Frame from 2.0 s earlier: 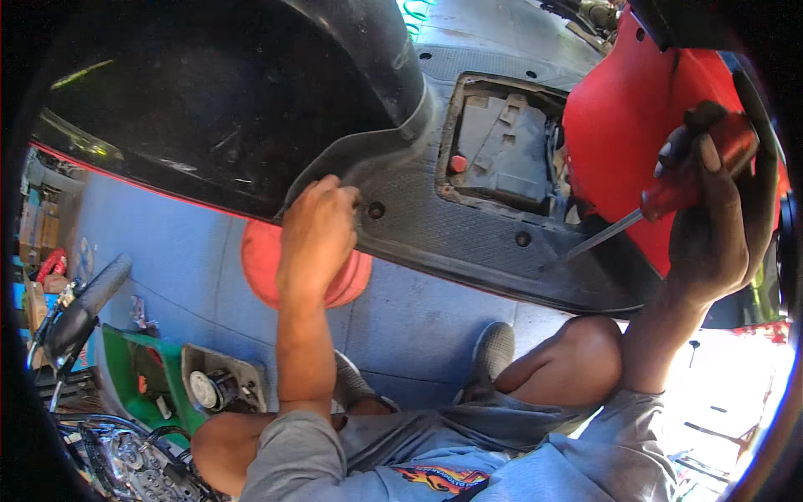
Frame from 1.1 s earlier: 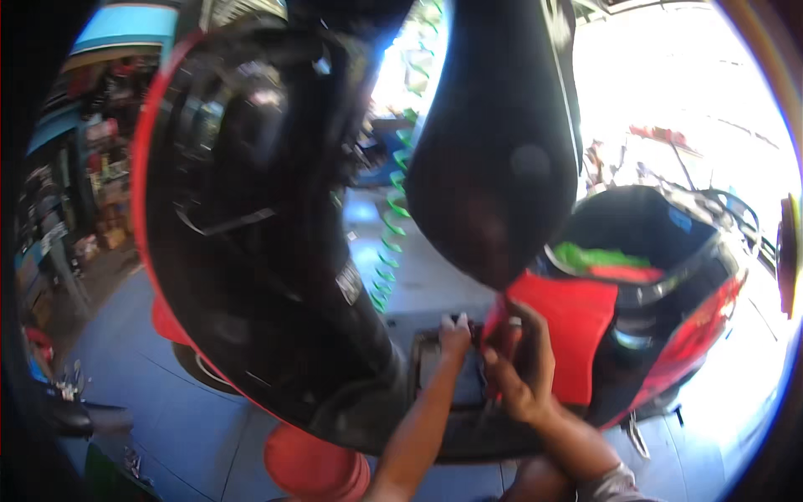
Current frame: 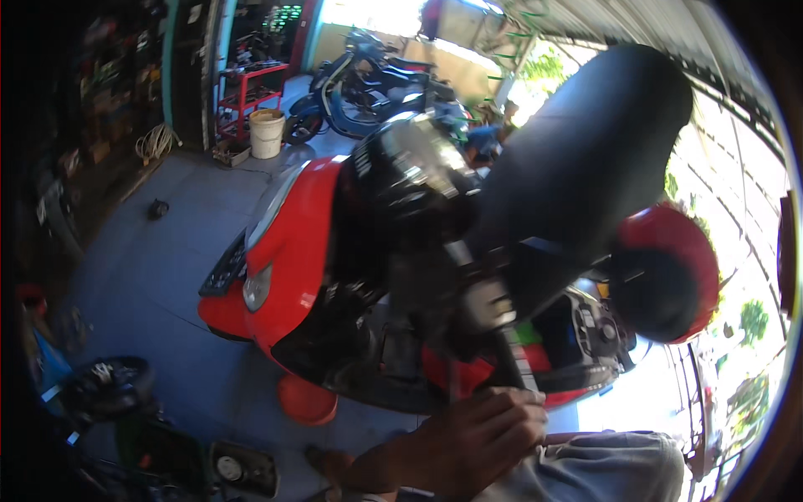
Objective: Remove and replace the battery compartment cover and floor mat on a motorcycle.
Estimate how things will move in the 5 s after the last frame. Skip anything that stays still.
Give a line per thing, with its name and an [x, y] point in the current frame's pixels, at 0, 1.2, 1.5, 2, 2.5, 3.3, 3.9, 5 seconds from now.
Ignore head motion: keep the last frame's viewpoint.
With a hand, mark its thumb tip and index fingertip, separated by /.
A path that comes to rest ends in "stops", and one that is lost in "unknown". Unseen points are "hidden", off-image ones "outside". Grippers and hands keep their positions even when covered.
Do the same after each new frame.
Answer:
red-handled screwdriver: hidden [642, 442] [647, 476] [649, 396] [640, 334] [602, 250] [558, 230] [451, 210]
left hand: [530, 445]/[535, 419] [639, 331]/[634, 330] [620, 301]/[613, 303] [606, 304]/[603, 305] [601, 313]/[597, 314] [612, 320]/[610, 323] [586, 325]/[584, 329] [464, 251]/[463, 263]
right hand: [452, 447]/[443, 436] [637, 444]/[640, 444] [639, 476]/[642, 476] [652, 439]/[655, 436] [644, 338]/[644, 340] [610, 257]/[609, 255] [567, 239]/[566, 241] [448, 197]/[443, 201]

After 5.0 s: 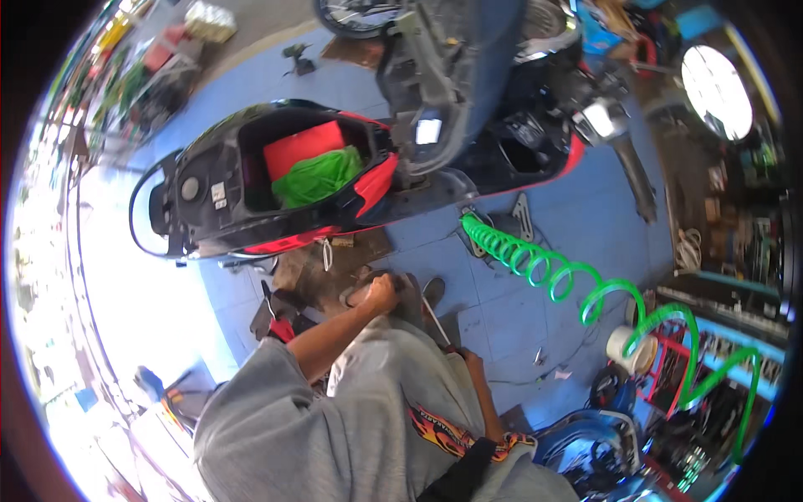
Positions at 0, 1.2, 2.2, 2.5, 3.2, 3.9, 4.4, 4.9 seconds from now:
red-handled screwdriver: [447, 341] [477, 195] [458, 188] [452, 186] stops
left hand: [409, 294]/[404, 281] [425, 185]/[429, 183] [416, 186]/[414, 180] [413, 188]/[408, 181] [414, 188]/[405, 179] [424, 177]/[425, 177] [431, 178]/[432, 177] [434, 178]/[434, 178]
right hand: [459, 353]/[462, 349] [494, 198]/[498, 192] [477, 189]/[481, 184] [471, 186]/[474, 181] [467, 185]/[468, 179] stops

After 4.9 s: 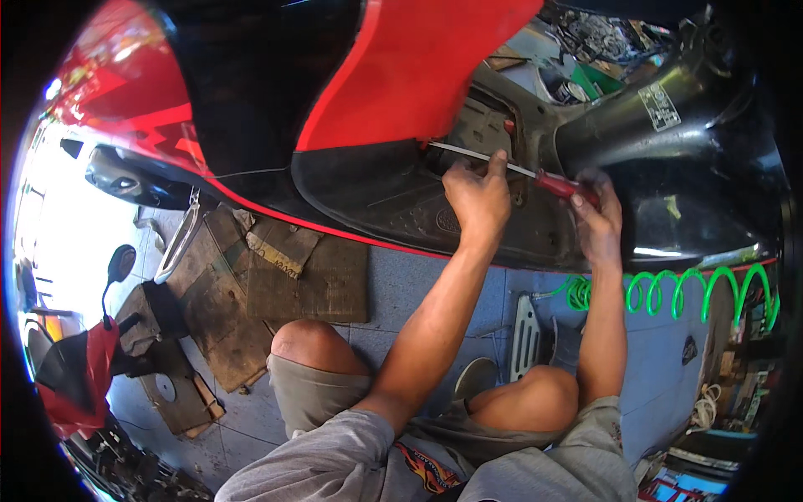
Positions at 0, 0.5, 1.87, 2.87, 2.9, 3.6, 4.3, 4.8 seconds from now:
red-handled screwdriver: [529, 173] [547, 170] [537, 161] [520, 171] [517, 175] [508, 179] [506, 181] [519, 166]
left hand: [498, 153]/[494, 159] [496, 138]/[454, 137] [506, 149]/[515, 147] [448, 152]/[456, 133] [448, 151]/[456, 132] [450, 153]/[454, 131] [451, 156]/[453, 134] [420, 130]/[432, 109]
right hand: [584, 179]/[575, 172] [591, 172]/[582, 178] [597, 161]/[588, 164] [566, 180]/[561, 173] [559, 180]/[554, 178] [557, 187]/[547, 189] [543, 198]/[536, 197] [581, 172]/[566, 165]

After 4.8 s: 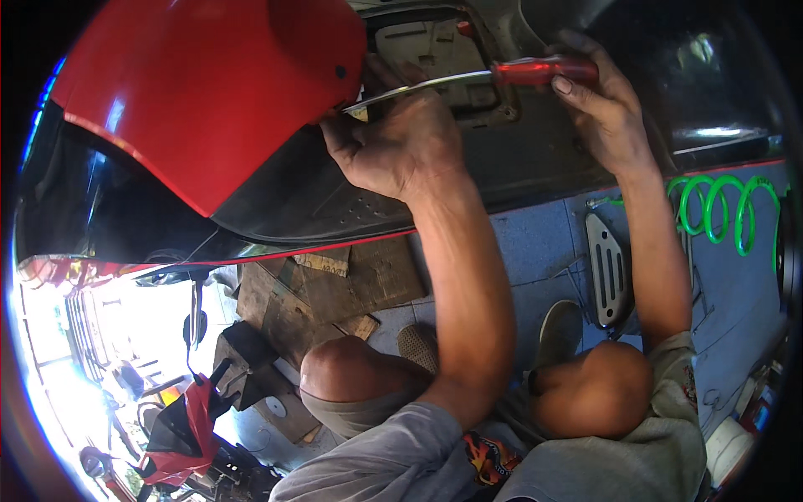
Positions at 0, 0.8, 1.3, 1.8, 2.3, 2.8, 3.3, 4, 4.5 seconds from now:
red-handled screwdriver: [483, 74] [426, 98] [549, 118] [576, 178] [486, 71] [566, 164] [695, 347] [755, 306] [749, 378]
black plastic battery cover: [646, 297] [646, 297] [646, 297] [646, 297] [646, 297] [646, 297] [646, 297] [652, 287] [686, 274]
left hand: [324, 108]/[331, 75] [367, 111]/[346, 77] [460, 87]/[456, 68] [583, 147]/[558, 132] [530, 101]/[546, 84] [538, 108]/[543, 95] [677, 295]/[657, 271] [645, 294]/[640, 271] [660, 286]/[667, 277]
right hand: [567, 43]/[549, 44] [568, 45]/[558, 52] [633, 136]/[634, 123] [621, 224]/[622, 190] [556, 119]/[551, 88] [604, 196]/[605, 155] [720, 356]/[727, 319] [754, 324]/[759, 327] unknown

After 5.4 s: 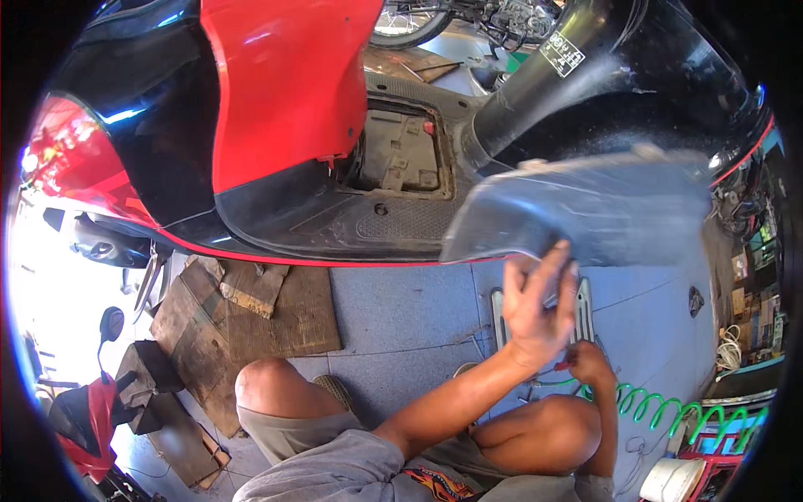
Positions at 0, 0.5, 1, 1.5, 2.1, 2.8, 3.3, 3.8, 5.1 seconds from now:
red-handled screwdriver: [587, 352] [533, 325] [471, 352] stops
black plastic battery cover: [571, 211] [462, 165] [459, 179] [477, 177] [389, 125] [449, 87] [399, 128] [406, 140] [412, 139]
left hand: [572, 268]/[564, 244] [471, 222]/[446, 209] [499, 239]/[459, 217] [455, 239]/[413, 208] [401, 234]/[355, 208] [470, 176]/[445, 154] [354, 166]/[336, 154] [347, 166]/[329, 153] [326, 154]/[303, 154]
right hand: [573, 367]/[573, 361] [527, 323]/[530, 301] [522, 205]/[487, 208] [528, 205]/[528, 200] [524, 139]/[497, 138] [430, 133]/[460, 78] [385, 182]/[380, 115] [445, 145]/[457, 128] [481, 153]/[477, 151]

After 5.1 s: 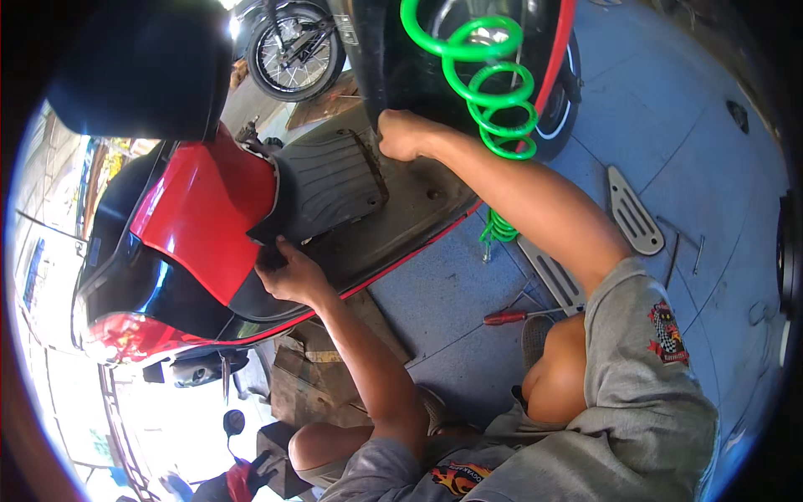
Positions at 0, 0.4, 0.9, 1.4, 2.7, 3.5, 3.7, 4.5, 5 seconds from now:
black plastic battery cover: [320, 186] [319, 183] [327, 178] [329, 177] [324, 185] [327, 196] [326, 199] [337, 184] [340, 180]
left hand: [278, 237]/[268, 246] [284, 234]/[272, 235] [288, 228]/[280, 229] [292, 231]/[278, 242] [296, 240]/[288, 243] [299, 242]/[298, 250] [300, 243]/[299, 253] [293, 231]/[289, 234] [288, 230]/[281, 224]
right hand: [389, 146]/[392, 144] [392, 143]/[389, 146] [386, 143]/[388, 146] [374, 138]/[370, 137] [308, 121]/[319, 110] [298, 162]/[292, 158] [299, 166]/[293, 167] [314, 152]/[332, 124] [308, 140]/[331, 117]

